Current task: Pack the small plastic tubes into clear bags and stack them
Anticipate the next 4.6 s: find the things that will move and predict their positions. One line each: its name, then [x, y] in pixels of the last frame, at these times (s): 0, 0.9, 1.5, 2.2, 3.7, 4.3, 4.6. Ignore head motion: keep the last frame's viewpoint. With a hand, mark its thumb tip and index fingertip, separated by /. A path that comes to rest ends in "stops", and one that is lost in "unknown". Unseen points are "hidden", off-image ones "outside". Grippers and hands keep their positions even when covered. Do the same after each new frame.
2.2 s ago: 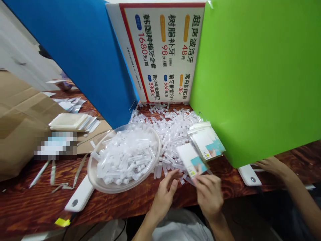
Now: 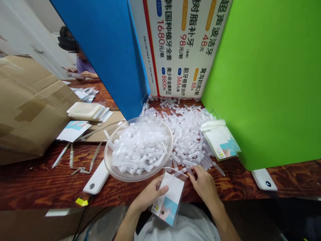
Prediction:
clear bag with printed card: [168, 197] [138, 217] [140, 213] [206, 200] hidden hidden hidden
clear bag with printed card: [221, 141] [221, 141] [221, 141] [221, 141] [189, 165] [186, 209] [180, 212]
left hand: [169, 187]/[174, 179] [129, 201]/[143, 192] [130, 193]/[142, 185] [194, 181]/[196, 183] [186, 164]/[187, 170] [185, 192]/[177, 204] [183, 196]/[172, 206]
right hand: [189, 171]/[189, 172] [141, 167]/[134, 169] [147, 183]/[148, 173] [220, 192]/[212, 181] [206, 179]/[205, 171] [206, 182]/[200, 178] [203, 185]/[197, 181]

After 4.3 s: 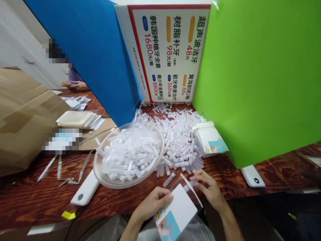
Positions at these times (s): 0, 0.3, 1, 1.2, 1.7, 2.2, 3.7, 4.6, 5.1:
clear bag with printed card: [176, 212] [170, 214] [151, 224] [150, 223] [140, 219] [118, 234] [300, 159] hidden hidden
clear bag with printed card: [211, 139] [211, 139] [211, 139] [211, 139] [211, 139] [211, 139] [211, 139] [175, 172] [162, 182]
small plastic tube: [169, 179] [169, 179] [169, 179] [169, 179] [161, 184] hidden hidden hidden hidden
left hand: [174, 194]/[167, 208] [172, 198]/[163, 210] [153, 211]/[154, 219] [152, 210]/[156, 208] [137, 203]/[148, 199] [114, 210]/[129, 203] [179, 178]/[180, 181] [172, 169]/[174, 170] [158, 180]/[160, 175]
right hand: [196, 183]/[190, 180] [193, 186]/[188, 183] [161, 200]/[160, 203] [154, 204]/[154, 201] [159, 180]/[159, 179] [132, 174]/[126, 177] unknown

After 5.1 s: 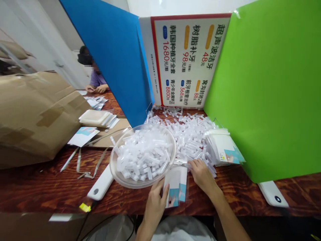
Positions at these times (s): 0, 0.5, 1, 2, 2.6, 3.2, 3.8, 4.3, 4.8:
clear bag with printed card: [173, 187] [179, 205] [184, 220] [152, 220] [157, 215] [273, 236] hidden hidden hidden
clear bag with printed card: [183, 183] [183, 183] [183, 183] [183, 183] [183, 183] [183, 183] [175, 195] [173, 203] [181, 217]
small plastic tubes: hidden hidden hidden hidden hidden hidden hidden [203, 177] [192, 186]
left hand: [169, 184]/[170, 179] [177, 197]/[176, 204] [185, 212]/[187, 210] [142, 213]/[156, 203] [151, 205]/[160, 199] [198, 209]/[200, 196] [173, 185]/[164, 176] [169, 193]/[168, 187] [184, 210]/[187, 203]
right hand: [192, 167]/[187, 164] [194, 172]/[194, 165] [195, 193]/[191, 195] [154, 164]/[154, 162] [164, 188]/[163, 180] [279, 223]/[276, 219] [249, 178]/[243, 175] [203, 179]/[201, 177] [195, 184]/[194, 179]

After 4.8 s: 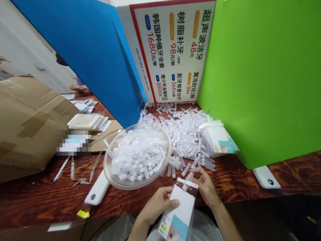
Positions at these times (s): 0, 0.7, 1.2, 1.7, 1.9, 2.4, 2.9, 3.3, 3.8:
clear bag with printed card: [178, 213] [174, 215] [164, 210] [160, 223] [149, 229] [136, 235] [145, 233] [156, 223] [194, 236]
left hand: [181, 205]/[185, 197] [179, 203]/[182, 191] [167, 195]/[171, 186] [165, 209]/[172, 196] [152, 212]/[160, 200] [136, 216]/[147, 201] [149, 212]/[157, 199] [157, 200]/[161, 188] [192, 205]/[189, 190]
right hand: [191, 178]/[191, 173] [177, 189]/[177, 190] [183, 175]/[175, 174] [165, 199]/[169, 200] [154, 180]/[154, 182] [150, 168]/[146, 167] [162, 192]/[153, 204] [171, 184]/[158, 194] [192, 201]/[181, 191]

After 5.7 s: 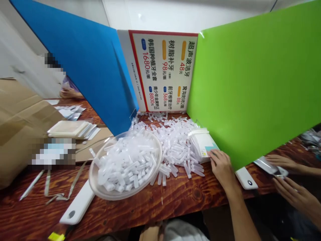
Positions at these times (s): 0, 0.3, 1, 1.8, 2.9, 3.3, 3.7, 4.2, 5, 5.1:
clear bag with printed card: [206, 145] [204, 146] [175, 182] [175, 206] [133, 226] [125, 222] [149, 207] [247, 213] hidden hidden
clear bag with printed card: hidden hidden [205, 144] [205, 144] [205, 144] [205, 144] [205, 144] [205, 144] [184, 163] [180, 171]
left hand: [166, 240]/[166, 233] [157, 204]/[162, 209] [174, 178]/[176, 181] [176, 198]/[176, 187] [115, 224]/[128, 204] [107, 218]/[116, 202] [140, 194]/[146, 184] [192, 180]/[193, 180] [181, 167]/[180, 170] [177, 175]/[175, 179]
right hand: [213, 158]/[207, 152] [209, 166]/[204, 161] [177, 179]/[171, 177] [181, 177]/[180, 179] [127, 182]/[126, 182] [128, 184]/[122, 176] [152, 172]/[147, 170] [250, 195]/[246, 190] [201, 172]/[200, 167] [199, 172]/[198, 167]

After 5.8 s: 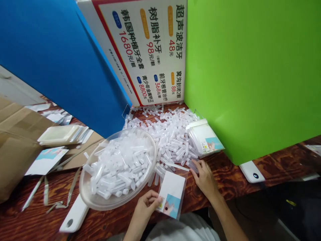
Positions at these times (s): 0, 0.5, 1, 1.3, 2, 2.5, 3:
clear bag with printed card: [171, 193] [168, 195] [164, 194] [175, 217] [170, 225] [148, 230] [134, 239]
small plastic tubes: [193, 166] [189, 172] [184, 180] [180, 186] hidden hidden hidden
left hand: [163, 197]/[160, 202] [160, 201]/[158, 206] [156, 203]/[153, 209] [163, 218]/[160, 220] [155, 226]/[160, 223] [143, 227]/[151, 213] outside/[137, 223]
right hand: [192, 168]/[191, 160] [188, 174]/[182, 168] [183, 177]/[179, 177] [184, 179]/[183, 177] [176, 196]/[179, 195] [164, 194]/[162, 195] [136, 201]/[135, 203]

